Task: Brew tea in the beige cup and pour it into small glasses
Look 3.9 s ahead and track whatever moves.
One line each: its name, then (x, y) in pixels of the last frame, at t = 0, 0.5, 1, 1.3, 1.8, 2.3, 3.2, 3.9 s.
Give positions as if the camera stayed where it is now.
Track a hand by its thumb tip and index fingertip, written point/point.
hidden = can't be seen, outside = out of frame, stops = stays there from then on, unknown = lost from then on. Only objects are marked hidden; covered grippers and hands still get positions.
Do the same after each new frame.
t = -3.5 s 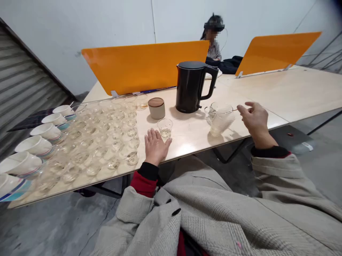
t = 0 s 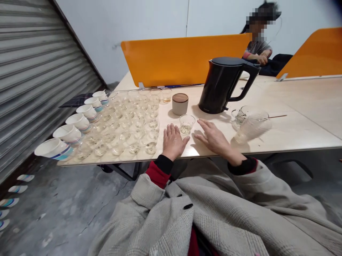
clear plastic cup: (186, 125) (186, 125) (186, 125) (186, 125) (186, 125) (187, 125) (174, 93) (163, 98)
right hand: (196, 133)/(197, 121) (186, 135)/(192, 124) stops

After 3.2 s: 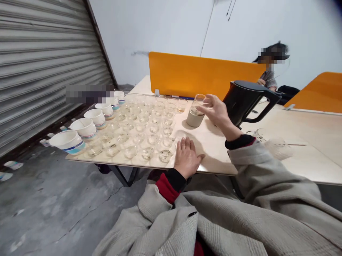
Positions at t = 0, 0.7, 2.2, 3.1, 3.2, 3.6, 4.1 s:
clear plastic cup: (198, 105) (180, 107) (180, 108) (182, 111) stops
beige ceramic tea canister: (194, 119) (194, 119) (194, 119) (196, 118) (199, 119) (204, 120) (206, 119)
round wooden lid: (197, 111) hidden hidden (197, 111) (200, 111) (205, 112) (209, 112)
right hand: (196, 108)/(202, 96) (180, 113)/(182, 102) (184, 114)/(184, 102) (193, 118)/(196, 108) (196, 118)/(198, 109) (200, 120)/(202, 107) (264, 133)/(267, 121)

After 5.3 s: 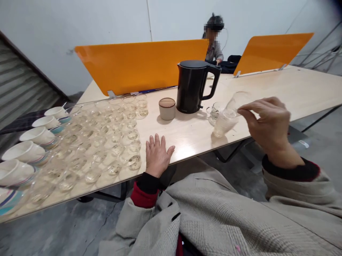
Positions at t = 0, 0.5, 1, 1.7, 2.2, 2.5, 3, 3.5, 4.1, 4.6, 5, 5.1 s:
clear plastic cup: (237, 105) (174, 123) stops
beige ceramic tea canister: (167, 111) (167, 111) (167, 111) (167, 111) (168, 103) (181, 112) (181, 141) (178, 141) (182, 140) (182, 141) (183, 143) (185, 144)
round wooden lid: (167, 102) (167, 102) (167, 102) (166, 102) (169, 94) (189, 99) (181, 135) (179, 134) (195, 121) (195, 126) stops
left hand: (172, 147)/(162, 137) (173, 146)/(163, 137) (173, 146)/(164, 137) (173, 146)/(164, 138) (174, 146)/(164, 138) (175, 148)/(160, 132) (191, 152)/(175, 130) (188, 147)/(175, 130) (189, 148)/(174, 132) (190, 149)/(174, 132) (190, 152)/(174, 132) (192, 153)/(175, 132)
right hand: (239, 108)/(238, 112) (175, 124)/(176, 128) (175, 127)/(176, 132) (163, 103)/(168, 94) (161, 100)/(165, 91) (176, 112)/(176, 88) (176, 145)/(174, 125) (173, 140)/(173, 124) (189, 124)/(193, 114) (197, 131)/(197, 117) (240, 120)/(258, 100) unknown

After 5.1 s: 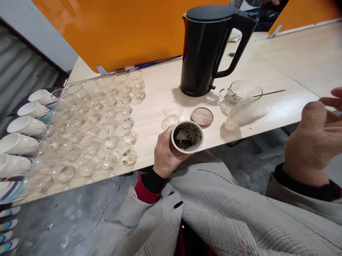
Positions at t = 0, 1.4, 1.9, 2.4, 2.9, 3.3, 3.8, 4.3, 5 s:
long gold spoon: (265, 94) hidden (205, 131) (202, 124) (203, 127) (201, 134) (196, 141) (196, 143) (197, 143)
left hand: (194, 151)/(175, 126) (193, 153)/(174, 126) (195, 156)/(176, 126) (195, 156)/(176, 126) (195, 158)/(176, 127) (194, 158)/(176, 128) (194, 159)/(177, 128) (194, 158)/(177, 129) (195, 161)/(177, 129)

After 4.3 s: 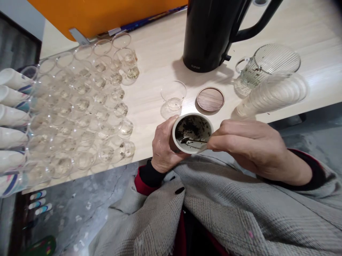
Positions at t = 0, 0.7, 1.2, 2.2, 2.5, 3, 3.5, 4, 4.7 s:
long gold spoon: (203, 142) (206, 143) (208, 137) (211, 125) (215, 111) (210, 78) (200, 85) (200, 86) (294, 68)
beige ceramic tea canister: (192, 134) (193, 135) (193, 136) (190, 133) (186, 130) (187, 129) (187, 129) (187, 129) (184, 128)
left hand: (198, 153)/(178, 119) (199, 157)/(178, 120) (199, 154)/(178, 120) (198, 148)/(176, 119) (196, 144)/(173, 118) (195, 143)/(174, 119) (196, 144)/(173, 118) (196, 143)/(174, 118) (192, 142)/(171, 118)
right hand: (216, 145)/(208, 153) (224, 148)/(217, 158) (224, 139)/(213, 146) (231, 109)/(231, 115) (248, 95)/(247, 100) (250, 61)/(243, 71) (216, 83)/(211, 86) (222, 74)/(219, 81) outside

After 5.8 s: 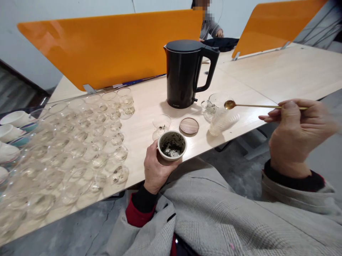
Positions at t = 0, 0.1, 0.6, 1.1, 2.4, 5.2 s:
long gold spoon: (258, 101) (261, 101) (230, 102) (233, 107) (233, 107) hidden
beige ceramic tea canister: (172, 148) (172, 147) (172, 147) (174, 149) (177, 137) (146, 106)
left hand: (179, 157)/(161, 139) (179, 157)/(161, 139) (179, 157)/(160, 139) (182, 160)/(162, 140) (179, 162)/(164, 139) (164, 149)/(156, 135)

